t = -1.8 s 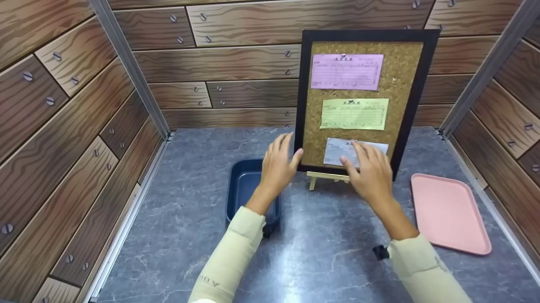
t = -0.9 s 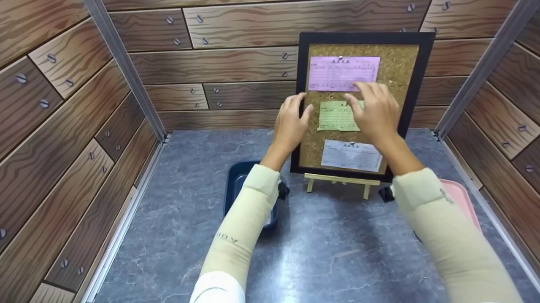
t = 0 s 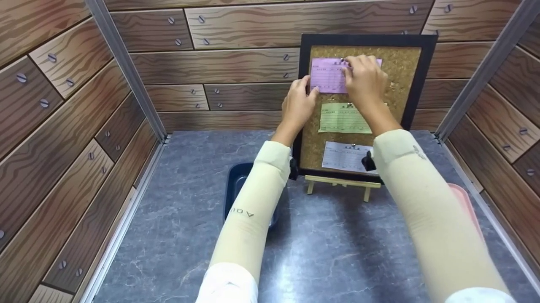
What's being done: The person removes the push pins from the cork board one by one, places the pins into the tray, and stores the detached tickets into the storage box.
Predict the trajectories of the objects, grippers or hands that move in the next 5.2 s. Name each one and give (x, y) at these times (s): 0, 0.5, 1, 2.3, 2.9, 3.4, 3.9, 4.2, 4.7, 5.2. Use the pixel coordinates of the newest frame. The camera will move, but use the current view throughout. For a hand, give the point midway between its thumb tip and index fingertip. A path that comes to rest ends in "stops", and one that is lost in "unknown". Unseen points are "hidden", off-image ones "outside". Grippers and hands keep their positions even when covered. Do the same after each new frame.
purple paper ticket: (341, 76) (341, 76) (339, 75) (340, 77) (340, 76) (341, 76) (331, 82) (320, 92) (285, 121) (258, 148)
metal push pin: (343, 60) (342, 59) (342, 59) (341, 61) (340, 62) (338, 66) (345, 82) (351, 99) (372, 136) (399, 163)
left hand: (320, 88) (320, 82) (321, 79) (320, 78) (320, 79) (318, 79) (304, 90) (293, 102) (265, 133) (244, 162)
right hand: (350, 71) (349, 66) (348, 66) (348, 66) (348, 68) (346, 74) (350, 90) (357, 106) (377, 141) (405, 167)

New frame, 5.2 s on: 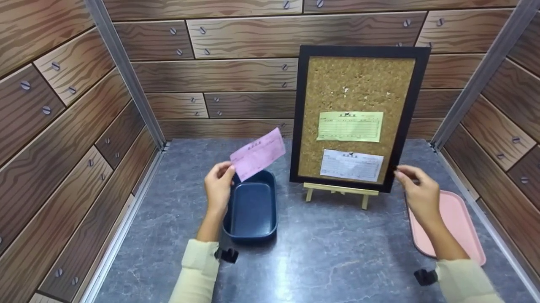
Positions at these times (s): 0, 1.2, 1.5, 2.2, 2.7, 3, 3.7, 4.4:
purple paper ticket: (258, 155) (242, 200) (248, 203) (252, 210) stops
left hand: (243, 170) (232, 204) (238, 205) (249, 206) (265, 192) (278, 181) (299, 154) (316, 133)
right hand: (401, 174) (438, 223) (436, 225) (436, 222) (425, 203) (412, 188) (386, 155) (362, 130)

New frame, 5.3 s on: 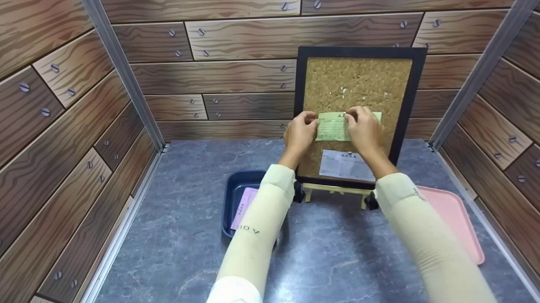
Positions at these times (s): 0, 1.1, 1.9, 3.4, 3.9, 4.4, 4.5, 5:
green paper ticket: (345, 127) (345, 127) (345, 127) (306, 131) (270, 155) (254, 180) (250, 182) (247, 194)
metal push pin: (346, 114) (344, 115) (344, 115) (395, 142) (420, 169) (426, 195) (427, 199) (431, 217)
left hand: (323, 122) (325, 123) (325, 122) (282, 142) (251, 170) (238, 194) (237, 197) (235, 205)
right hand: (352, 118) (351, 120) (350, 120) (399, 145) (423, 171) (429, 195) (429, 201) (434, 218)

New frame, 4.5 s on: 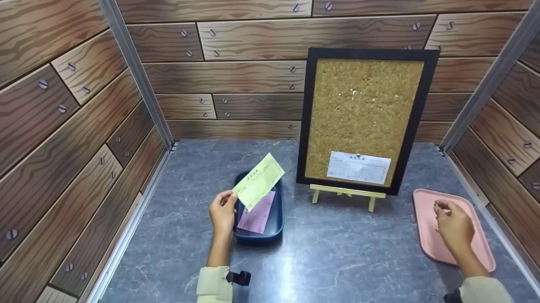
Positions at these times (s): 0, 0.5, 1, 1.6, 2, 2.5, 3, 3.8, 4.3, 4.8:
green paper ticket: (258, 182) (255, 193) (256, 202) (259, 211) stops
metal push pin: (436, 204) (440, 223) (441, 227) stops
left hand: (244, 196) (242, 204) (246, 206) (249, 201) (259, 194) (276, 185) (298, 177) (326, 167) (334, 165) (337, 165)
right hand: (438, 206) (444, 224) (443, 228) (449, 220) (445, 204) (428, 189) (403, 177) (369, 164) (364, 161) (364, 161)

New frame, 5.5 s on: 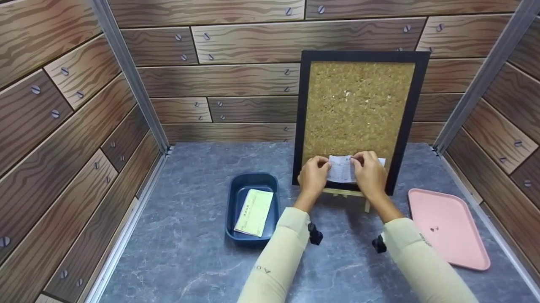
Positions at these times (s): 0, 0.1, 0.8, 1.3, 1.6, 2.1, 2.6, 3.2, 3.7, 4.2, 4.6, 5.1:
pale blue paper ticket: (350, 170) (350, 169) (349, 168) (350, 171) (348, 171) (344, 168) (322, 168) (280, 175) (255, 186) (250, 195) (248, 200) (252, 205)
metal push pin: (352, 157) (352, 157) (351, 158) (351, 161) (349, 163) (354, 166) (376, 169) (410, 182) (433, 200) (440, 216) (441, 223) (440, 227)
left hand: (336, 166) (335, 166) (333, 164) (331, 166) (330, 167) (324, 168) (302, 172) (263, 184) (243, 197) (236, 206) (238, 207) (242, 207)
right hand: (358, 162) (358, 162) (358, 162) (357, 165) (355, 168) (360, 169) (380, 173) (414, 184) (436, 200) (443, 218) (444, 224) (445, 224)

